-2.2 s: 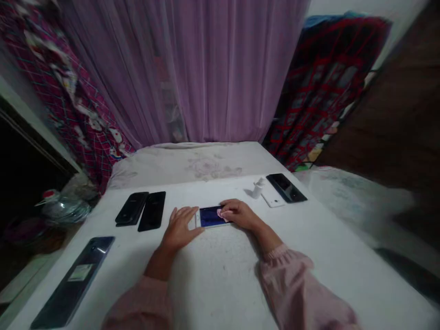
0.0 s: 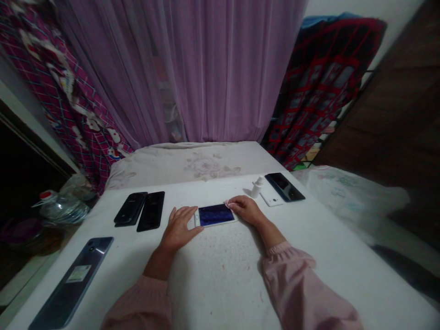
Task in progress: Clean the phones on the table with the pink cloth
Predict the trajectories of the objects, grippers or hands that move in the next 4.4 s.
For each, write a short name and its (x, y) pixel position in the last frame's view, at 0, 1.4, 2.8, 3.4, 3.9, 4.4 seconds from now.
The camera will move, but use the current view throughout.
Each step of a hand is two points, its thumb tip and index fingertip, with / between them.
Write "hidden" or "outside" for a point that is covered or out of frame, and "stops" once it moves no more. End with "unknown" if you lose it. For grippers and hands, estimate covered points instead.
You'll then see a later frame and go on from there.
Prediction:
right hand: (228, 205)/(227, 205) (229, 206)/(228, 207) (230, 208)/(229, 209) (230, 210)/(230, 212) (231, 212)/(231, 214) (228, 204)/(227, 206)

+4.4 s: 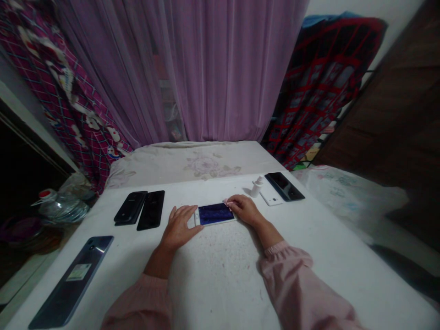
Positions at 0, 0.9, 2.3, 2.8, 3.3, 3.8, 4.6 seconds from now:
white smartphone with dark blue screen: (215, 214) (215, 214) (215, 214) (212, 211) (213, 207) (218, 208) (208, 208)
small pink cloth: (226, 203) (231, 213) (232, 209) (232, 200) (226, 201) (228, 200) (221, 200)
left hand: (200, 225)/(198, 207) (199, 225)/(198, 207) (200, 225)/(197, 208) (199, 224)/(195, 206) (213, 228)/(215, 214) (205, 211)/(216, 197) (202, 217)/(200, 199)
right hand: (228, 203)/(226, 205) (231, 213)/(232, 216) (233, 211)/(234, 213) (232, 199)/(230, 199) (227, 201)/(225, 202) (230, 199)/(228, 201) (222, 201)/(218, 201)

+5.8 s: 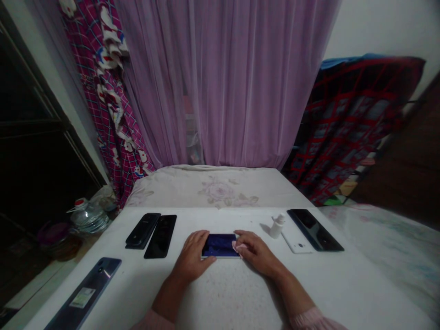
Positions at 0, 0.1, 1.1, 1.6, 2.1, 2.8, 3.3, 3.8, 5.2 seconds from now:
small pink cloth: (236, 246) (235, 243) (234, 234) (236, 245) (236, 243) (236, 242) (234, 234) (236, 243) (237, 250)
right hand: (239, 247)/(237, 251) (238, 243)/(235, 246) (235, 233)/(234, 236) (238, 245)/(237, 248) (238, 244)/(237, 247) (238, 244)/(236, 246) (236, 236)/(234, 237) (237, 245)/(237, 248) (238, 251)/(238, 254)

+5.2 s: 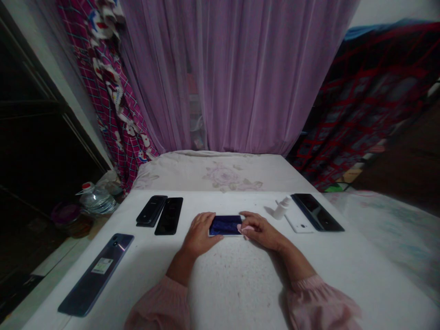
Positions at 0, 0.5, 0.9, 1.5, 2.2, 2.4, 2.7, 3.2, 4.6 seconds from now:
small pink cloth: (242, 228) (239, 220) (239, 219) (239, 224) (240, 228) (238, 220) (238, 218) stops
right hand: (243, 229)/(243, 232) (240, 221)/(239, 223) (240, 219)/(238, 221) (241, 226)/(240, 229) (242, 229)/(242, 233) (239, 221)/(238, 222) (239, 219)/(238, 221) (238, 217)/(237, 218) (236, 220)/(235, 222)

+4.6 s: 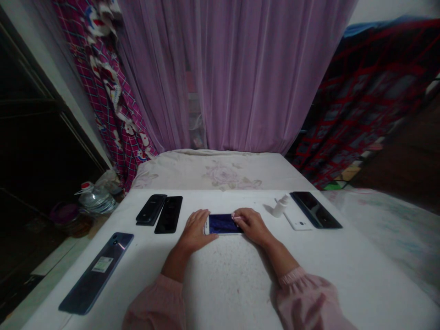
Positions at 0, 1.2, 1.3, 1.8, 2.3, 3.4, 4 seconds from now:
small pink cloth: (234, 216) (237, 216) (236, 214) (241, 224) (239, 214) (247, 228) (243, 215)
right hand: (236, 218)/(235, 220) (238, 217)/(235, 218) (236, 215)/(235, 216) (242, 225)/(241, 225) (240, 214)/(239, 215) (247, 230)/(251, 236) (244, 215)/(243, 217)

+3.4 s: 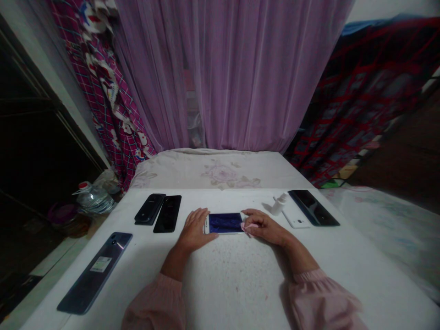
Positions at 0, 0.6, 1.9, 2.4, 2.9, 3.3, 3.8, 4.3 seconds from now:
small pink cloth: (245, 226) (241, 213) (241, 214) (244, 226) (242, 222) (239, 213) (241, 216) (241, 220)
right hand: (246, 228)/(250, 234) (242, 214)/(241, 215) (242, 215)/(241, 215) (245, 227)/(247, 231) (242, 221)/(243, 222) (241, 214)/(239, 216) (242, 217)/(240, 219) (241, 221)/(240, 222)

